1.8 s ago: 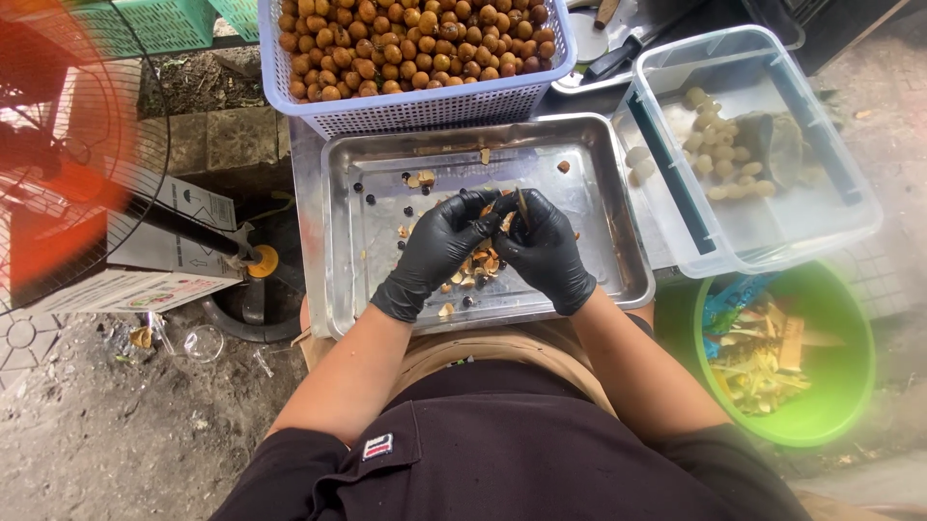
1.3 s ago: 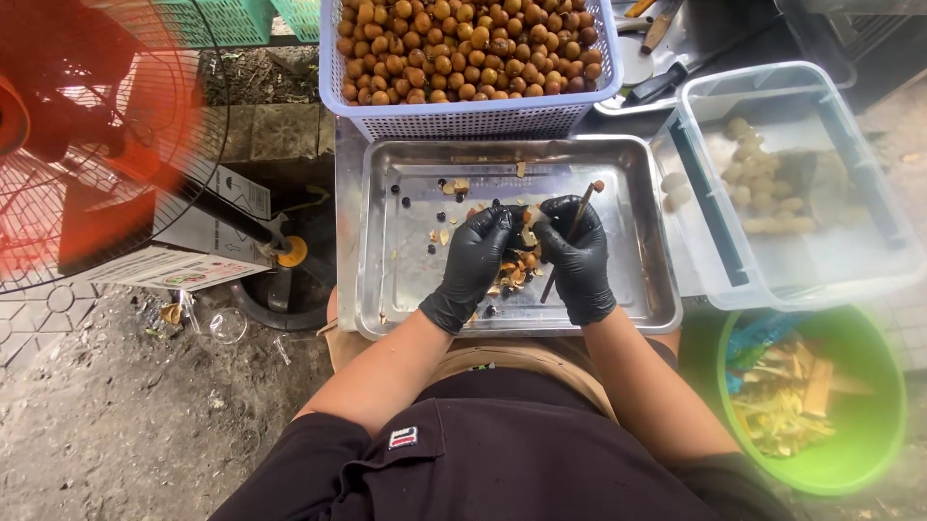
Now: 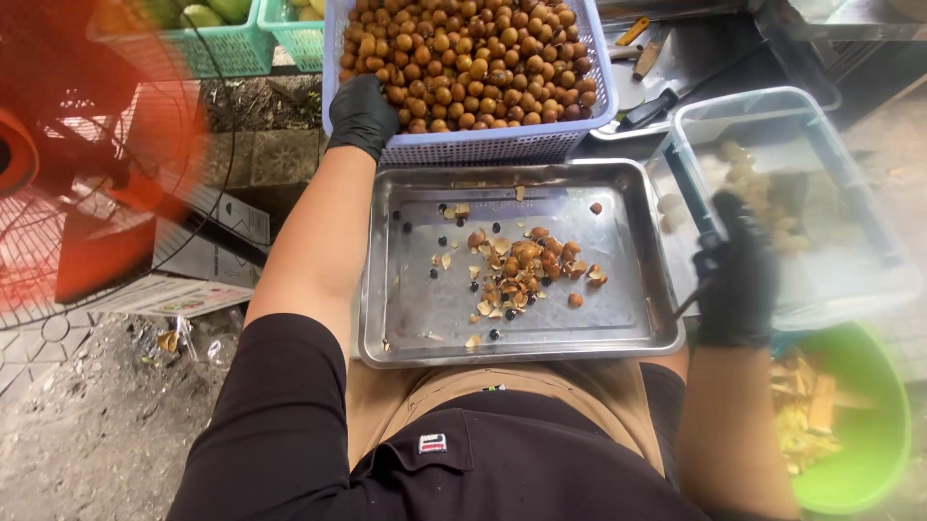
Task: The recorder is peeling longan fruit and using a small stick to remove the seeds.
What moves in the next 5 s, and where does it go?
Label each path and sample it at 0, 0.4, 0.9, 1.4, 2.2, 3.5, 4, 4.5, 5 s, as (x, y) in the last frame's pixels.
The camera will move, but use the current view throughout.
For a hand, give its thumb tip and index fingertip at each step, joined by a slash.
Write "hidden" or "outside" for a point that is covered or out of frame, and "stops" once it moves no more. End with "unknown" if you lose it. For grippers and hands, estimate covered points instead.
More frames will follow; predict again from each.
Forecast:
small thin stick: (691, 300) (598, 246) hidden hidden (681, 301) (641, 263) (556, 241) (535, 246) (530, 229)
longan fruit: hidden (393, 81) (493, 236) (518, 235) (524, 237) (528, 244) (518, 238) (515, 221) (516, 225)
left hand: (390, 104)/(379, 82) (393, 95)/(390, 69) (504, 252)/(512, 193) (514, 236)/(531, 210) (520, 243)/(529, 229) (517, 245)/(523, 253) (517, 240)/(530, 230) (511, 235)/(509, 205) (516, 247)/(505, 217)
right hand: (737, 208)/(727, 196) (586, 254)/(571, 231) (562, 263)/(553, 213) (559, 276)/(547, 228) (563, 274)/(537, 234) (542, 268)/(535, 245) (547, 254)/(557, 251) (545, 263)/(539, 250) (535, 253)/(535, 239)

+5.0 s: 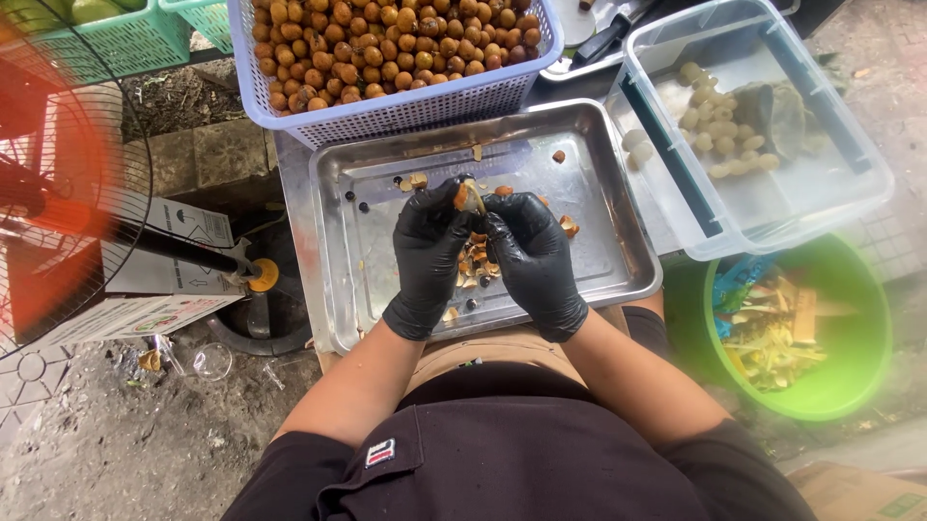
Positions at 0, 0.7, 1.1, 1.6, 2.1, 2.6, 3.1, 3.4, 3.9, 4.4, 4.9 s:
small thin stick: (478, 201) (475, 213) (475, 217) (479, 220) (476, 216) (594, 281) (557, 242) (537, 221) (507, 190) (491, 201) (491, 199)
longan fruit: (465, 198) (459, 201) (460, 213) (471, 215) (465, 209) (462, 233) (469, 225) (468, 215) (480, 202) (470, 205) (459, 202)
left hand: (468, 222)/(452, 191) (461, 218)/(450, 187) (455, 209)/(471, 200) (469, 204)/(475, 210) (450, 196)/(468, 201) (477, 197)/(455, 253) (463, 206)/(475, 227) (448, 186)/(472, 217) (478, 206)/(481, 195) (472, 209)/(475, 196) (456, 191)/(447, 177)
right hand: (488, 225)/(485, 211) (487, 235)/(481, 220) (483, 243)/(482, 221) (489, 236)/(487, 215) (488, 236)/(486, 218) (481, 246)/(480, 235) (485, 238)/(481, 233) (496, 224)/(491, 217) (491, 214)/(492, 202) (486, 211)/(489, 196) (473, 218)/(482, 189)

